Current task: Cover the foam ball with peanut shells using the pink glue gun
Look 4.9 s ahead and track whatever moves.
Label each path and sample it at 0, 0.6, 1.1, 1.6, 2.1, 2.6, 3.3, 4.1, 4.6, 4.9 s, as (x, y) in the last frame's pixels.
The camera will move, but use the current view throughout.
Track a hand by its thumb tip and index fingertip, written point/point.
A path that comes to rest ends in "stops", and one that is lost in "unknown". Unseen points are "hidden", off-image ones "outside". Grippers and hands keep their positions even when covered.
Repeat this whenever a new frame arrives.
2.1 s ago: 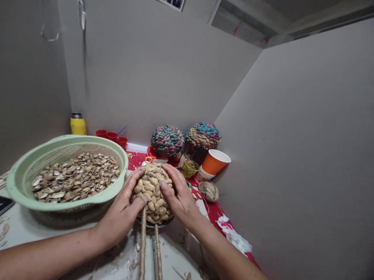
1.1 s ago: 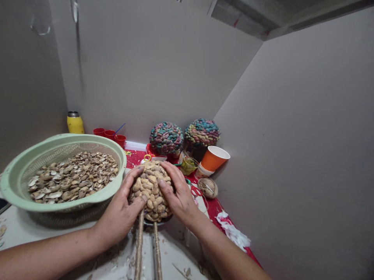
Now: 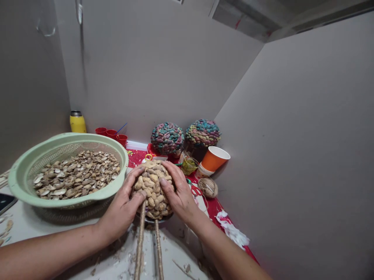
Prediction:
peanut-shell-covered ball with two sticks: (154, 189) (153, 189) (158, 190) (157, 191) (155, 191) (155, 191) (175, 173) (181, 94) (191, 130) (167, 166)
left hand: (145, 189)/(146, 169) (147, 191)/(145, 169) (143, 187)/(140, 165) (113, 210)/(121, 211) (129, 203)/(158, 243) (145, 214)/(165, 245) (168, 257)/(167, 233) (195, 189)/(194, 168) (202, 220)/(198, 204) (187, 226)/(188, 230)
right hand: (163, 179)/(160, 164) (162, 179)/(160, 163) (178, 175)/(171, 161) (193, 179)/(187, 175) (163, 156)/(160, 149) (161, 163)/(162, 150) (203, 170)/(218, 124) (321, 120)/(287, 94) (226, 125)/(216, 109) (186, 148)/(171, 142)

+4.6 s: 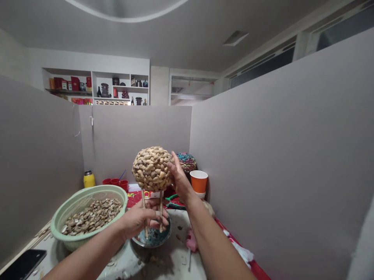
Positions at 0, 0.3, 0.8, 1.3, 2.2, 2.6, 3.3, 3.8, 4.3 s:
peanut-shell-covered ball with two sticks: (153, 169) (150, 193) (151, 210) (152, 213) (148, 212) stops
left hand: (165, 216)/(166, 210) (157, 221)/(167, 233) (139, 217)/(141, 209) (139, 224)/(143, 205) (140, 235)/(144, 228) (140, 234)/(145, 231) (138, 231)/(143, 225) (138, 237)/(132, 211) (133, 231)/(130, 213)
right hand: (166, 163)/(171, 153) (161, 179)/(156, 177) (156, 191)/(153, 193) (152, 195)/(155, 195) (153, 195)/(148, 192) (152, 194)/(148, 193) (152, 193)/(148, 193) (163, 194)/(161, 189) (165, 198)/(158, 200)

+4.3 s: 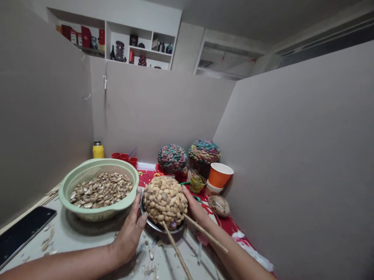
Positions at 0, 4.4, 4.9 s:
left hand: (144, 212)/(139, 192) (103, 194)/(101, 190) (105, 184)/(107, 181)

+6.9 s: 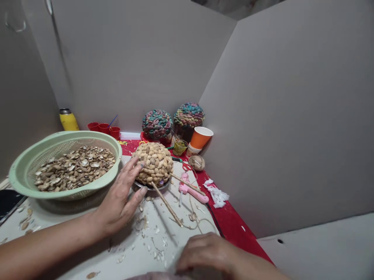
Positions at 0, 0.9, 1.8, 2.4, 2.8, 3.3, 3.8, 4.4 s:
pink glue gun: (189, 187) (189, 187) (189, 187) (189, 187) (187, 184) (230, 168) (241, 185) (225, 166)
left hand: (143, 189)/(147, 163) (144, 152)/(140, 142) (136, 151)/(134, 145) (124, 195)/(124, 170) (130, 206)/(138, 198) (145, 200)/(147, 202) (148, 202)/(150, 205) (139, 201)/(143, 200)
right hand: outside/(176, 276) (162, 149)/(159, 140) (182, 142)/(174, 151) (194, 190)/(193, 183) (192, 190)/(188, 177) (224, 175)/(218, 171) (220, 184)/(217, 189) (207, 164)/(206, 168)

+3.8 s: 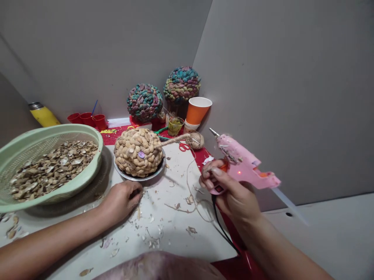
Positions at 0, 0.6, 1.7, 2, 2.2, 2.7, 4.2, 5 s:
pink glue gun: (240, 164) (221, 143) (197, 155) (196, 156) (195, 155) (196, 159) (213, 214) (204, 205)
single peanut shell: hidden (124, 193) hidden hidden hidden hidden (174, 213) (182, 227)
left hand: (139, 193)/(142, 196) (120, 199)/(125, 197) (124, 166)/(130, 162) (125, 164)/(132, 159) (122, 159)/(126, 157) (123, 159)/(123, 155) (165, 220)/(173, 217) (176, 230)/(186, 230)
right hand: (212, 167)/(211, 172) (196, 144)/(197, 149) (180, 155)/(177, 162) (179, 156)/(177, 163) (179, 155)/(177, 162) (178, 156)/(175, 164) (179, 217)/(181, 216) (187, 220)/(182, 219)

